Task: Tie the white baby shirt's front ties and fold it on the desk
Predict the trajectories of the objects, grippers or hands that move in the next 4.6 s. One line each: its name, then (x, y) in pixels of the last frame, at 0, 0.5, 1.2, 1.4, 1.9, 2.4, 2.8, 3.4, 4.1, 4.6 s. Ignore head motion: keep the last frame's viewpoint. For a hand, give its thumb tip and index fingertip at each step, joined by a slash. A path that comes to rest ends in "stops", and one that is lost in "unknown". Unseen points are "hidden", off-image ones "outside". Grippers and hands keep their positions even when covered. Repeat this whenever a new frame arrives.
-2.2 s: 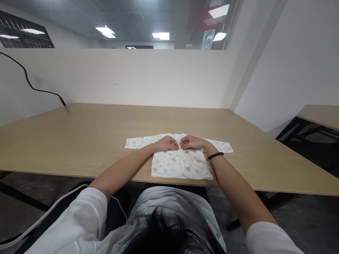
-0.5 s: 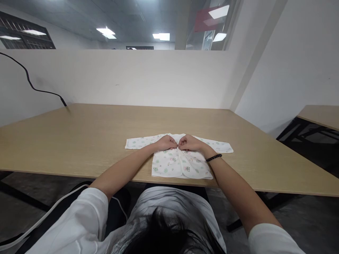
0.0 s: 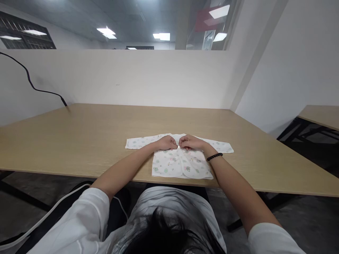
left hand: (177, 149)/(173, 150) (177, 150)/(175, 149) (178, 150)/(175, 150) (176, 149)/(174, 148) (176, 146)/(178, 145) (176, 147)/(177, 149) (175, 147)/(178, 143) (178, 156)/(171, 155) (180, 160)/(178, 158) (181, 161)/(178, 158)
right hand: (182, 149)/(181, 149) (181, 148)/(181, 149) (181, 149)/(181, 149) (180, 150)/(181, 149) (181, 151)/(181, 151) (178, 152)/(184, 151) (177, 157)/(187, 155) (183, 157)/(186, 156) stops

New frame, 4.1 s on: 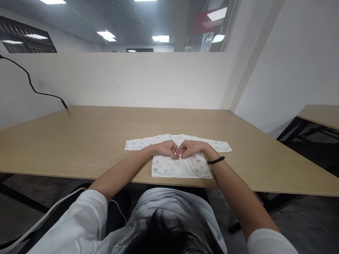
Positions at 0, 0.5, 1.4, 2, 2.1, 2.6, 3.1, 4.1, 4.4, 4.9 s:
left hand: (179, 161)/(177, 159) (180, 162)/(177, 160) (180, 160)/(178, 159) (176, 159)/(177, 159) (176, 160)/(176, 159) (179, 160)/(175, 156) (180, 155)/(175, 151) (164, 135)/(165, 135) (175, 147)/(176, 147) (174, 147)/(178, 148)
right hand: (184, 159)/(185, 157) (183, 159)/(183, 159) (182, 160)/(185, 158) (182, 160)/(184, 159) (182, 159)/(184, 159) (181, 161)/(187, 156) (193, 137)/(192, 136) (185, 137)/(183, 134) (180, 142)/(178, 143) (180, 141)/(178, 141)

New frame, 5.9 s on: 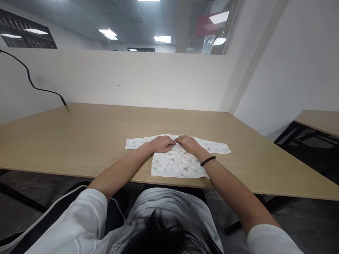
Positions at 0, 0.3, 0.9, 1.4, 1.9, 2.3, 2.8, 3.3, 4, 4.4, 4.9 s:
white patterned baby shirt: (178, 155) (178, 155) (178, 155) (178, 155) (178, 153) (173, 129) (175, 159) stops
left hand: (172, 147)/(175, 147) (170, 147)/(175, 145) (164, 138)/(161, 137) (159, 140)/(159, 137) (154, 136)/(152, 135) (149, 115)/(148, 117) (145, 172)/(141, 177) (148, 170)/(146, 157) (176, 194)/(183, 170) (176, 197)/(183, 171) unknown
right hand: (178, 143)/(177, 145) (180, 142)/(176, 143) (185, 141)/(180, 140) (192, 140)/(190, 136) (195, 138)/(195, 137) (199, 123)/(202, 123) (207, 174)/(207, 172) (213, 167)/(215, 159) (152, 136)/(155, 132) (162, 139)/(161, 136) (168, 142)/(169, 139)

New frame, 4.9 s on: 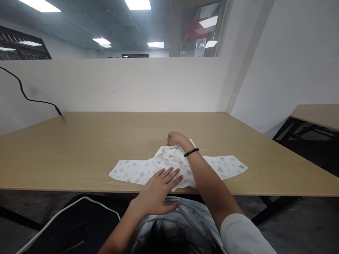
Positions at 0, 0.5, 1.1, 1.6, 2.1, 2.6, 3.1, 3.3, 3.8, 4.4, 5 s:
right hand: (168, 147)/(168, 144) (153, 143)/(151, 133) (156, 138)/(157, 130) (225, 160)/(232, 162) (235, 156)/(242, 153) (192, 151)/(195, 144) (210, 152)/(210, 149) (189, 173)/(188, 168) (184, 174)/(183, 175) (182, 175)/(184, 161) (187, 170)/(191, 175)

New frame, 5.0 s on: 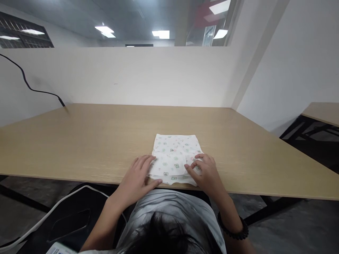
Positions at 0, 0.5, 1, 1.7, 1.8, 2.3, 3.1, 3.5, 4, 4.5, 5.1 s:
white patterned baby shirt: (176, 159) (176, 159) (177, 163) (177, 150) (176, 151) (176, 147) (176, 148) stops
left hand: (161, 180)/(159, 159) (161, 190)/(162, 162) (154, 187)/(163, 173) (160, 145)/(155, 147) (160, 142)/(154, 144) (158, 139)/(155, 136) (180, 170)/(175, 148) (169, 169)/(164, 149) (151, 155)/(152, 155) (151, 154)/(152, 152) (149, 159)/(156, 159)
right hand: (187, 166)/(191, 171) (189, 165)/(190, 164) (204, 195)/(199, 173) (196, 149)/(198, 151) (195, 148)/(199, 151) (197, 142)/(200, 140) (179, 158)/(180, 147) (191, 158)/(192, 149) (202, 157)/(201, 159) (204, 159)/(205, 152) (205, 160)/(202, 157)

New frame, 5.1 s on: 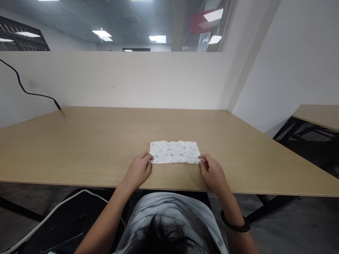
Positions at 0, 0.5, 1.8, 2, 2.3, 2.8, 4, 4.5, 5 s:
white patterned baby shirt: (175, 152) (175, 153) (174, 153) (174, 154) (175, 153) (177, 159) (160, 236) (161, 238) (165, 229)
left hand: (148, 162)/(154, 161) (151, 160)/(154, 157) (169, 178)/(172, 160) (177, 183)/(178, 160) (179, 182)/(177, 159) (163, 171)/(163, 161) outside/(164, 241) (164, 233)/(173, 219) (179, 210)/(184, 207)
right hand: (202, 162)/(200, 159) (207, 165)/(198, 161) (188, 170)/(185, 162) (185, 169)/(183, 159) (180, 171)/(178, 157) (196, 166)/(196, 167) (171, 232)/(164, 231) (176, 224)/(173, 223) (185, 204)/(181, 205)

